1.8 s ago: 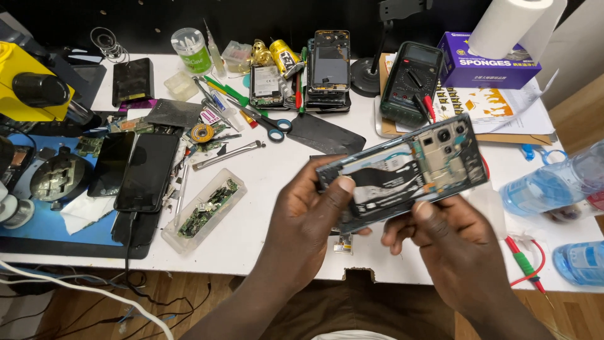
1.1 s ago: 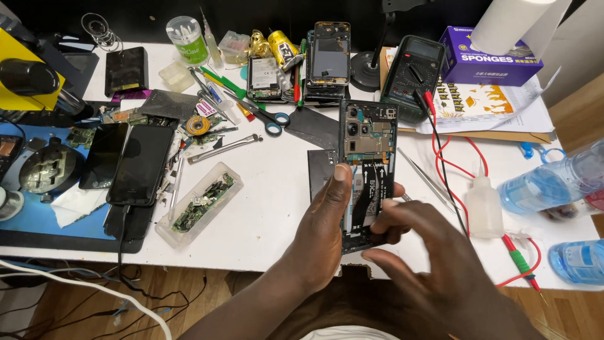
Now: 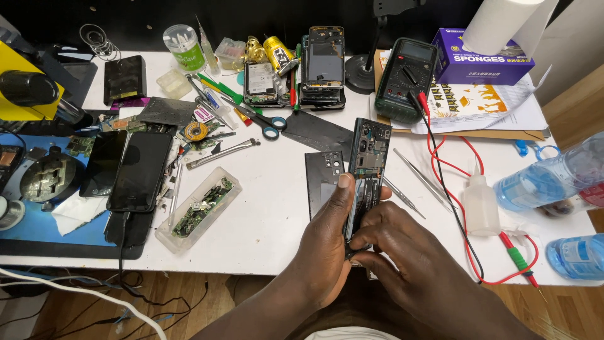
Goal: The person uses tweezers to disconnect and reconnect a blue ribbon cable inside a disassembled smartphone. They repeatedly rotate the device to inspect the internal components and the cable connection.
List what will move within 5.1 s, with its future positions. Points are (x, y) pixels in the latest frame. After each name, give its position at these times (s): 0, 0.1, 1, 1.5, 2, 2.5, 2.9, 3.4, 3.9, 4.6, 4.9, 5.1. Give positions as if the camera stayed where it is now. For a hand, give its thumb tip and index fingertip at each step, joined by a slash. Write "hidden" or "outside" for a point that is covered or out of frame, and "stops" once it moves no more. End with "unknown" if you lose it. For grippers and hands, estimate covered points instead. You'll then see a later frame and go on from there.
disassembled smartphone with exposed internals: (365, 184) (365, 184) (374, 189) (371, 190) (367, 188) (372, 190) (369, 192) (368, 186) (343, 178) (339, 175) (336, 172) (342, 172)
small black phone speaker module: (353, 248) (351, 248) (356, 250) (359, 250) hidden hidden hidden hidden hidden (438, 207) (413, 237) (396, 255)
left hand: (343, 177)/(387, 186) (342, 177)/(385, 185) (355, 183)/(388, 180) (345, 180)/(392, 190) (347, 181)/(386, 191) (356, 185)/(392, 194) (358, 188)/(388, 185) (359, 192)/(362, 159) (317, 171)/(361, 165) (322, 174)/(347, 147) (324, 177)/(337, 134) (350, 199)/(345, 132)
right hand: (355, 257)/(355, 249) (355, 257)/(356, 247) (358, 257)/(364, 250) (358, 261)/(368, 242) (350, 265)/(356, 252) (354, 267)/(363, 257) (357, 256)/(365, 257) (363, 252)/(370, 255) (372, 246)/(360, 244) (449, 196)/(451, 178) (408, 212)/(392, 203) (392, 231)/(385, 241)

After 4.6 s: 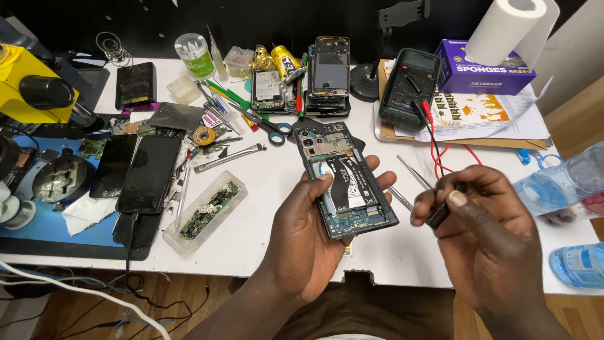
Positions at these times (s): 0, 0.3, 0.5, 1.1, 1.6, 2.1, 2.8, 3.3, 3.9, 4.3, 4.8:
disassembled smartphone with exposed internals: (345, 179) (343, 176) (348, 176) (371, 177) (367, 173) (390, 193) (326, 211) (391, 251) (396, 261) (371, 255) (362, 249)
small black phone speaker module: (442, 212) (417, 240) (401, 259) hidden hidden hidden (425, 329) hidden hidden hidden hidden
left hand: (330, 178)/(354, 152) (332, 181)/(344, 140) (357, 202)/(352, 139) (378, 239)/(385, 184) (377, 243)/(381, 166) (332, 237)/(363, 170) (323, 178)/(314, 162) (412, 250)/(410, 222) (419, 262)/(416, 238) (392, 220)/(380, 203) (388, 211)/(374, 193)
right hand: (452, 201)/(454, 183) (412, 216)/(397, 207) (397, 234)/(390, 245) (413, 241)/(405, 238) (409, 245)/(396, 224) (404, 231)/(392, 213) outside (428, 251)/(416, 228) (431, 260)/(415, 246) (417, 241)/(401, 214) (385, 250)/(374, 231)

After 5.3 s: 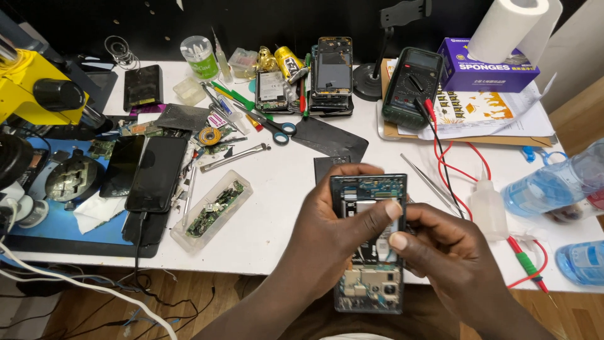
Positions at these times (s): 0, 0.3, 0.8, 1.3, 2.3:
disassembled smartphone with exposed internals: (370, 244) (376, 254) (394, 233) (398, 226) (408, 219)
left hand: (396, 208)/(380, 179) (396, 218)/(393, 190) (380, 202)/(405, 183) (381, 210)/(408, 184) (394, 226)/(410, 176)
right hand: (395, 241)/(380, 221) (406, 245)/(386, 230) (429, 224)/(407, 204) (437, 217)/(416, 198) (437, 217)/(428, 194)

